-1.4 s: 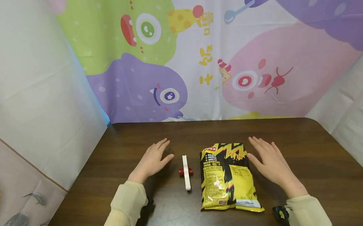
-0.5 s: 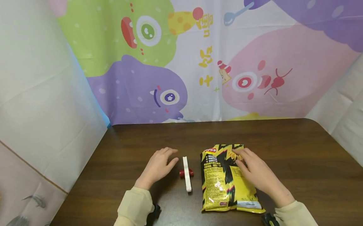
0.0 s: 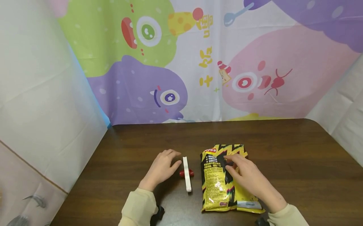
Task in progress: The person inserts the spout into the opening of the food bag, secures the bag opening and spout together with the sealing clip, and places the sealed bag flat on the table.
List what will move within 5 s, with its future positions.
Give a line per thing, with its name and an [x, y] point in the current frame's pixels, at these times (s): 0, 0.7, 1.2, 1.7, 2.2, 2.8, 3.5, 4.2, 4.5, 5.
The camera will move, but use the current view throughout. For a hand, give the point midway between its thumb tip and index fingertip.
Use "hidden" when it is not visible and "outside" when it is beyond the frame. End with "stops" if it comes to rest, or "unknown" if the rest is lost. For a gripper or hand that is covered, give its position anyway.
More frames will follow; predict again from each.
left hand: [180, 155] [183, 156] [184, 159] [185, 158] [185, 157] [185, 158] [187, 156] stops
right hand: [220, 160] [200, 168] [189, 177] [183, 184] [183, 184] [182, 181] [182, 182] [185, 181] stops

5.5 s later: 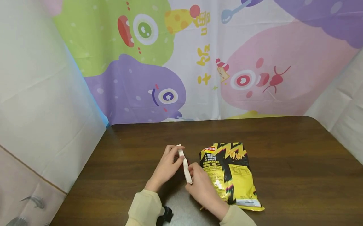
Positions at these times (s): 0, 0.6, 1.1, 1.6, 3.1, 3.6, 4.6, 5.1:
white sealing clip: [185, 163] [186, 161] [187, 160] [190, 159] [200, 161] [201, 163] [202, 161] [200, 158]
red plastic spout: hidden [188, 159] [188, 158] [190, 157] [201, 157] [202, 157] stops
right hand: [186, 174] [191, 169] [193, 167] [197, 165] [204, 158] stops

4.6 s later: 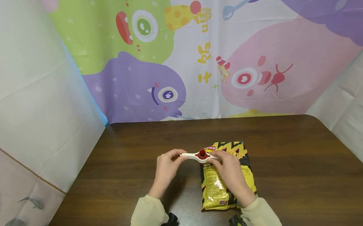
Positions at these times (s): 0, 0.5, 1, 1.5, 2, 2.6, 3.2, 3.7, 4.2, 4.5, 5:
white sealing clip: [202, 161] [200, 158] [199, 154] [198, 152] [197, 154] [198, 153] [199, 152] [199, 153] [199, 156] [200, 164] [199, 167]
red plastic spout: [202, 154] [201, 154] [200, 160] [199, 158] [198, 159] [199, 158] [200, 155] [199, 157] [196, 160] stops
left hand: [185, 153] [184, 149] [183, 151] [182, 153] [181, 153] [183, 153] [180, 148] [187, 150] [196, 158] stops
right hand: [206, 155] [204, 155] [204, 154] [204, 153] [203, 156] [203, 156] [205, 153] [204, 155] [201, 156] [200, 157] [198, 159]

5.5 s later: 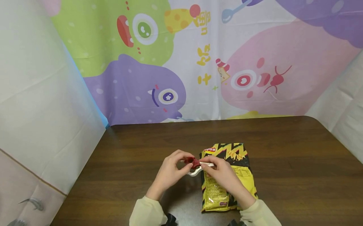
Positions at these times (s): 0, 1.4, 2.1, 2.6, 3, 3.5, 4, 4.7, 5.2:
white sealing clip: [197, 170] [196, 168] [196, 170] [194, 172] [195, 171] [194, 172] [192, 174] [185, 180] [175, 187]
red plastic spout: [193, 162] [191, 164] [191, 167] [190, 166] [190, 168] [189, 168] [185, 166] [182, 164] [181, 163]
left hand: [191, 159] [189, 162] [188, 164] [187, 163] [188, 164] [186, 163] [183, 161] [179, 159] [178, 159]
right hand: [197, 160] [201, 159] [200, 161] [198, 163] [200, 162] [199, 163] [196, 167] [193, 177] [191, 188]

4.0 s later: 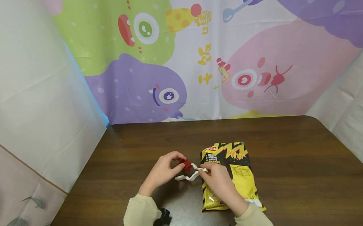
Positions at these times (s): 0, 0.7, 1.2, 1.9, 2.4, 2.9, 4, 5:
white sealing clip: [193, 173] [185, 179] [176, 186] [176, 191] stops
red plastic spout: [186, 165] [182, 163] [181, 162] [181, 162] [182, 162] [181, 159] [186, 158] [191, 157]
left hand: [183, 160] [179, 158] [179, 158] [178, 158] [180, 157] [178, 155] [185, 153] [189, 150]
right hand: [196, 166] [194, 176] [191, 187] [191, 193] [192, 187] [202, 174] [218, 151] [219, 143]

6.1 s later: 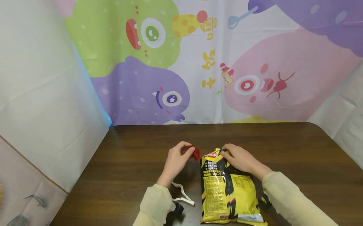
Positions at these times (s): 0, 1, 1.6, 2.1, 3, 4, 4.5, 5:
red plastic spout: [196, 154] [201, 149] [205, 151] [205, 152] [203, 151] [203, 152] [205, 152] [207, 153]
left hand: [192, 146] [196, 142] [200, 145] [200, 146] [201, 148] stops
right hand: [217, 150] [214, 150] [214, 148] [213, 148] [215, 147] [215, 147] [207, 148] [209, 155]

